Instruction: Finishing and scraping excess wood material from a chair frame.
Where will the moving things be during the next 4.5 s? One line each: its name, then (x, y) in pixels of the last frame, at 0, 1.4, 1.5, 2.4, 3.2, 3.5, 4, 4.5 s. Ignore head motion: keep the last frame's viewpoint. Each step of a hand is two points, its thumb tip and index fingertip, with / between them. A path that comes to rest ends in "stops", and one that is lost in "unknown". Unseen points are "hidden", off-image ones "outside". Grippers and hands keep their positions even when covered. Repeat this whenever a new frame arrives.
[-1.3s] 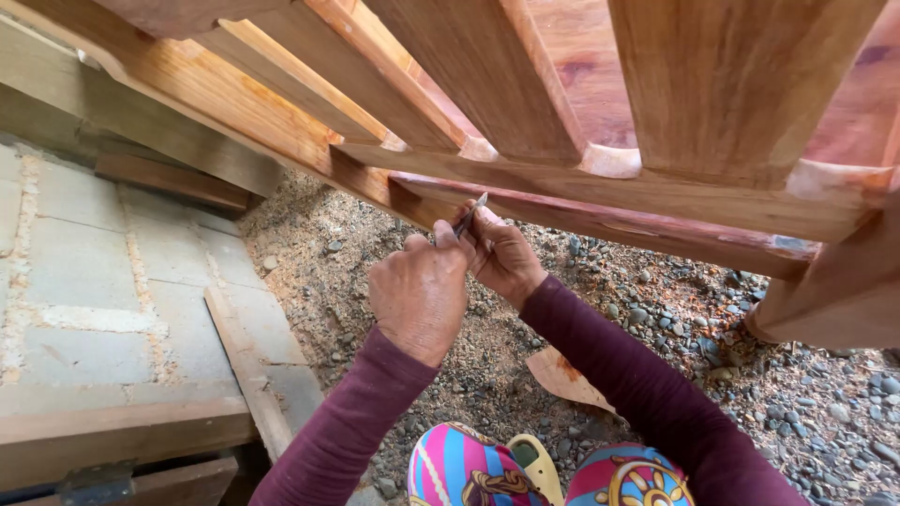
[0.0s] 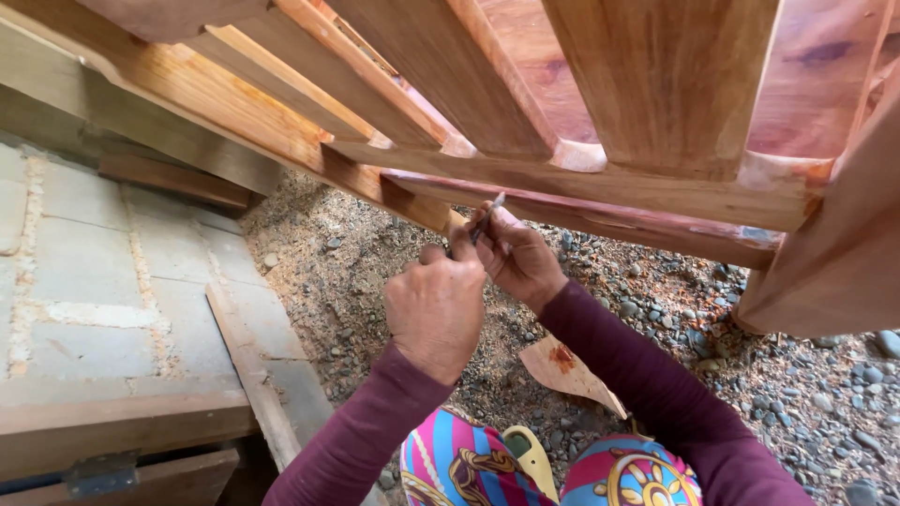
metal chisel with dark blue handle: (478, 231) (480, 234) (486, 233) (520, 251) (418, 330) (357, 343) (338, 318) (392, 328)
left hand: (463, 259)/(450, 229) (460, 260)/(453, 247) (466, 264)/(458, 240) (507, 288)/(497, 247) (416, 363)/(391, 324) (362, 369)/(359, 361) (342, 339)/(345, 325) (389, 336)/(400, 320)
right hand: (495, 217)/(484, 208) (494, 219)/(481, 214) (496, 226)/(484, 213) (539, 231)/(527, 220) (537, 313)/(526, 288) (521, 237)/(489, 195) (523, 226)/(496, 188) (667, 349)/(678, 333)

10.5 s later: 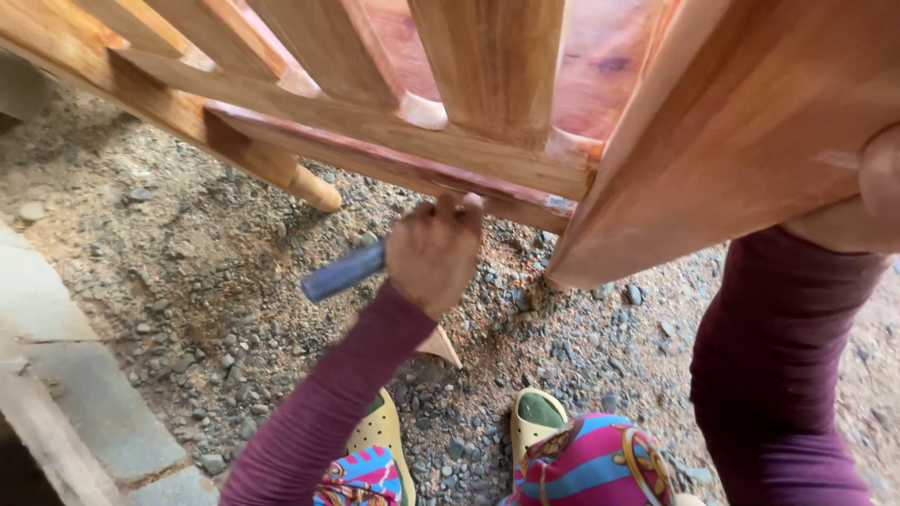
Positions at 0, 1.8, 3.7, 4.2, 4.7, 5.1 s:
metal chisel with dark blue handle: (377, 257) (351, 238) hidden hidden (362, 250) (375, 178)
left hand: (477, 219)/(468, 208) (445, 202)/(452, 178) unknown
right hand: outside/(878, 45) (885, 69)/outside (425, 187)/(451, 150) (455, 208)/(488, 183) (423, 261)/(418, 216) (566, 234)/(633, 212)

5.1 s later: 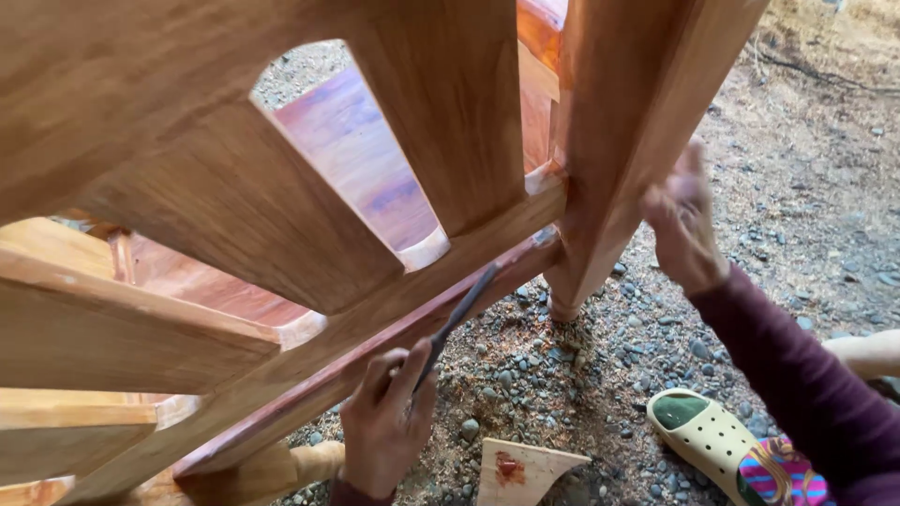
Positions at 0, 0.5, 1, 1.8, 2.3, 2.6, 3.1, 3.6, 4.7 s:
metal chisel with dark blue handle: (440, 339) (462, 306) (479, 284) (478, 294) (482, 292) (478, 290) (480, 285) (481, 287) (500, 295)
left hand: (429, 374)/(420, 341) (445, 349)/(460, 309) (462, 323)/(475, 287) (462, 337)/(477, 293) (460, 343)/(474, 295) (454, 332)/(474, 287) (457, 334)/(474, 287) (460, 335)/(476, 282) (496, 343)/(499, 303)
right hand: (638, 201)/(628, 164) (641, 195)/(600, 156) (640, 199)/(620, 148) (634, 211)/(608, 165) (534, 271)/(644, 177) (519, 271)/(652, 179) (519, 271)/(645, 184) (519, 269)/(643, 188) (535, 261)/(635, 193)

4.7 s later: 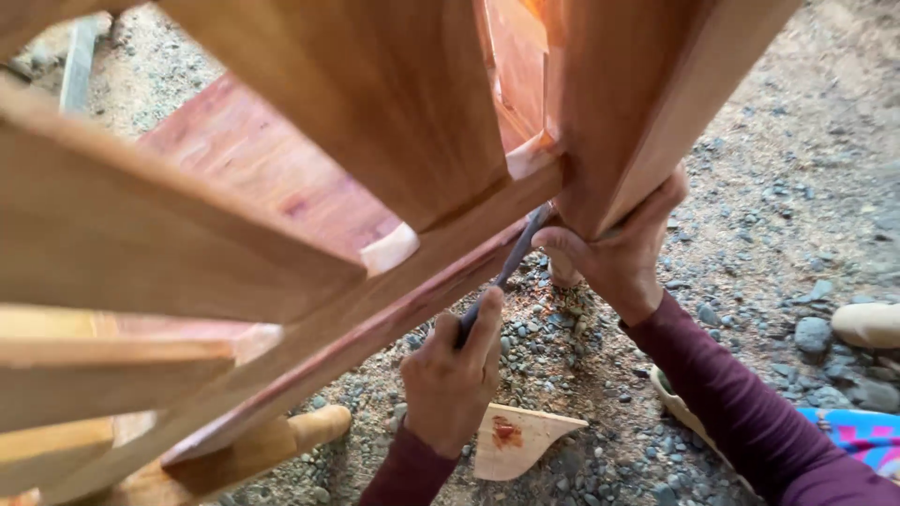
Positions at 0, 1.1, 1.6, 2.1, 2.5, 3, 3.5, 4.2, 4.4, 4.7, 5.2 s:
metal chisel with dark blue handle: (499, 281) (548, 313) (565, 310) (573, 304) (568, 292) (586, 314) (582, 294) (557, 269) (556, 261) (554, 261) (554, 269)
left hand: (493, 331)/(497, 290) (564, 380)/(539, 331) (594, 370)/(562, 325) (600, 361)/(569, 319) (606, 358)/(572, 320) (609, 357)/(577, 318) (607, 345)/(575, 301) (593, 341)/(558, 297) (588, 334)/(557, 289) (583, 334)/(556, 290) (593, 344)/(557, 303)
right hand: (540, 242)/(658, 171) (544, 277)/(520, 305) (548, 283)/(527, 279) (547, 258)/(533, 274) (540, 258)/(542, 275) (546, 262)/(545, 280) (567, 269)/(563, 295) (548, 267)/(554, 298) (547, 264)/(555, 296) (542, 258)/(556, 282) (539, 259)/(536, 276)

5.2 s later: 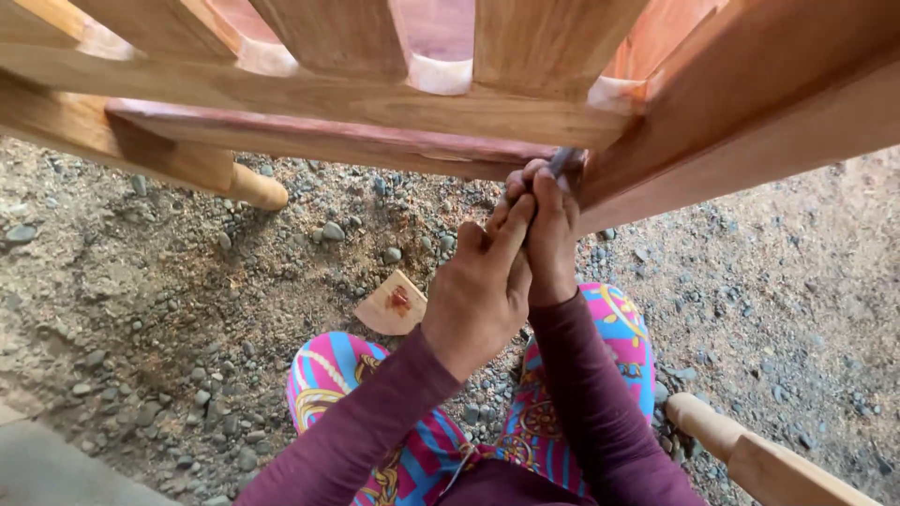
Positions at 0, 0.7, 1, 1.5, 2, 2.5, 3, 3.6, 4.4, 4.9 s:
metal chisel with dark blue handle: (547, 180) (522, 192) (520, 194) (507, 212) (512, 200) (518, 201) (521, 198) (525, 203) (537, 213) (543, 193)
left hand: (523, 253)/(525, 199) (519, 267)/(515, 207) (517, 271)/(513, 204) (505, 274)/(505, 211) (516, 250)/(514, 195) (519, 254)/(519, 197) (527, 255)/(524, 190) (526, 258)/(527, 199) (533, 272)/(538, 208) (550, 253)/(550, 191)
right hand: (542, 169)/(528, 182) (529, 178)/(519, 178) (529, 177)/(517, 180) (521, 180)/(509, 195) (529, 167)/(513, 196) (531, 174)/(520, 197) (531, 184)/(524, 217) (543, 178)/(524, 213) (556, 187)/(537, 211) (548, 195)/(536, 221)

